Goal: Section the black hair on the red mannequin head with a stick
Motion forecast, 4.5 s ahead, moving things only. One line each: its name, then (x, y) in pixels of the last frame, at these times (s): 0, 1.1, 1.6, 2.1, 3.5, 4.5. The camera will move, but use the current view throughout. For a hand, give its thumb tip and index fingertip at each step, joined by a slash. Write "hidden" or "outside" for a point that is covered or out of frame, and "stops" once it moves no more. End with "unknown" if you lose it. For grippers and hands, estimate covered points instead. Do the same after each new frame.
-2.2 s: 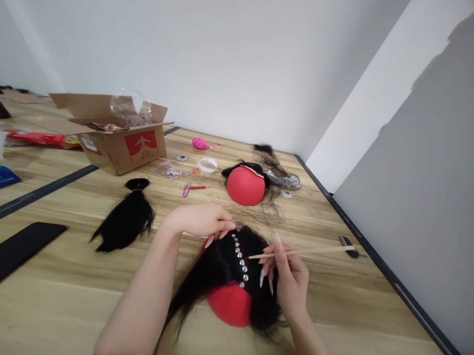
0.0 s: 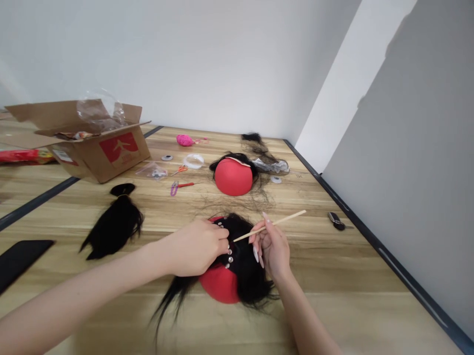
red mannequin head with black hair and silver pins: (229, 258) (222, 254) stops
left hand: (221, 251)/(217, 259) (220, 259)/(199, 273) (220, 254)/(198, 270) (217, 249)/(198, 268) (212, 237)/(199, 258) (214, 240)/(199, 261)
right hand: (266, 217)/(254, 232) (262, 216)/(253, 231) (255, 217)/(250, 231) (258, 217)/(253, 231) (256, 222)/(247, 233) (261, 218)/(251, 232)

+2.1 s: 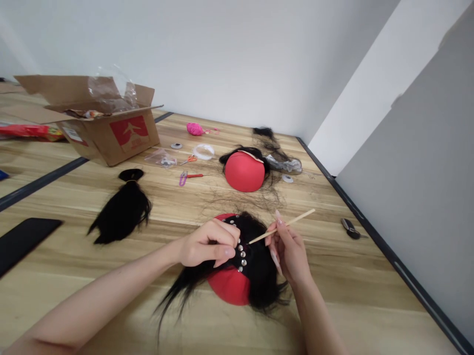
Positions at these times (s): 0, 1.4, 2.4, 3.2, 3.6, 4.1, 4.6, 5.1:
long wooden stick: (282, 227) (284, 230) (286, 229) (284, 227) (287, 228) (317, 226) (314, 242) (302, 248)
left hand: (239, 253)/(214, 269) (232, 238)/(214, 258) (234, 242)/(213, 262) (236, 243)/(218, 263) (241, 257)/(227, 270) (240, 260)/(227, 270) (241, 272)/(223, 278) (236, 259)/(217, 264)
right hand: (277, 219)/(269, 232) (276, 225)/(263, 235) (282, 221)/(268, 234) (283, 221)/(275, 230) (285, 221)/(277, 229) (315, 214)/(309, 219) (310, 238)/(307, 245) (290, 241)/(275, 244)

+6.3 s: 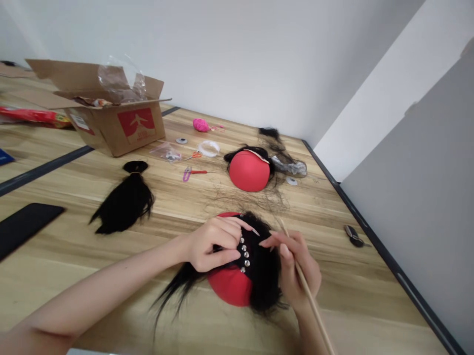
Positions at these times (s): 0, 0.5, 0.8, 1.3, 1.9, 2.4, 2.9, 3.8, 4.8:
long wooden stick: (304, 285) (285, 286) (283, 287) (328, 280) (323, 252) (334, 287) (333, 295) (335, 273) (330, 292)
right hand: (281, 250)/(269, 235) (268, 241)/(256, 237) (266, 239)/(256, 233) (286, 241)/(278, 233) (271, 240)/(266, 254) (269, 254)/(262, 259) (268, 258)/(260, 262) (266, 250)/(262, 256) (265, 256)/(258, 259)

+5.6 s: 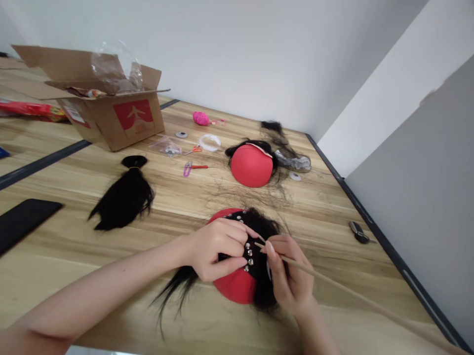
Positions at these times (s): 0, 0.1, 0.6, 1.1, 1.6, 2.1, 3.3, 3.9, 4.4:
long wooden stick: (344, 289) (347, 286) (349, 282) (343, 293) (344, 292) (345, 291) (341, 293) (342, 289) (335, 296)

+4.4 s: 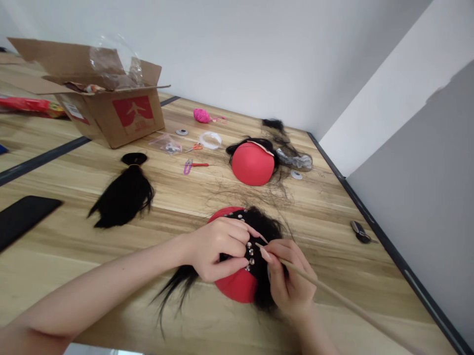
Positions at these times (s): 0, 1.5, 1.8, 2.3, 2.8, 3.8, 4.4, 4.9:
long wooden stick: (339, 298) (326, 242) (320, 240) (313, 240) (311, 238) (305, 231) (296, 225) (294, 222)
red mannequin head with black hair and silver pins: (245, 255) (247, 257) (247, 258) (247, 258) (246, 258) (250, 263) stops
left hand: (248, 264)/(230, 270) (259, 252)/(245, 259) (260, 251)/(245, 256) (250, 249)/(241, 260) (242, 255)/(237, 263) (269, 269)/(222, 275) (270, 267)/(225, 276) (270, 271)/(226, 277)
right hand: (270, 254)/(261, 256) (297, 234)/(272, 243) (307, 232)/(280, 241) (305, 230)/(283, 243) (303, 228)/(281, 242) (298, 221)/(276, 238) (292, 213)/(273, 238) (285, 211)/(276, 240)

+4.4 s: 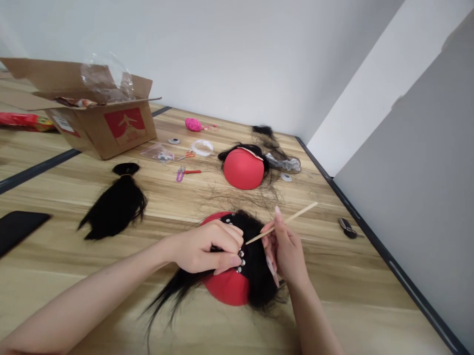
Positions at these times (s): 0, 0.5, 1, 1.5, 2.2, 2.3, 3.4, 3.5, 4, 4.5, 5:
long wooden stick: (281, 224) (279, 221) (279, 223) (295, 228) (279, 302) (276, 303) (278, 308) (280, 308) (283, 309) (297, 311) (301, 289)
left hand: (252, 260)/(214, 274) (252, 264)/(215, 275) (252, 263)/(215, 275) (249, 264)/(213, 277) (245, 267)/(214, 275) (246, 267)/(214, 274) (244, 275)/(211, 269) (244, 279)/(211, 271) (237, 283)/(207, 276) (237, 274)/(211, 270) (237, 273)/(210, 272)
right hand: (277, 213)/(262, 237) (271, 211)/(265, 239) (270, 215)/(266, 241) (278, 224)/(266, 239) (267, 287)/(258, 272) (264, 289)/(258, 274) (269, 294)/(259, 278) (268, 292)/(257, 277) (281, 293)/(258, 275) (289, 287)/(266, 274) (294, 271)/(262, 266)

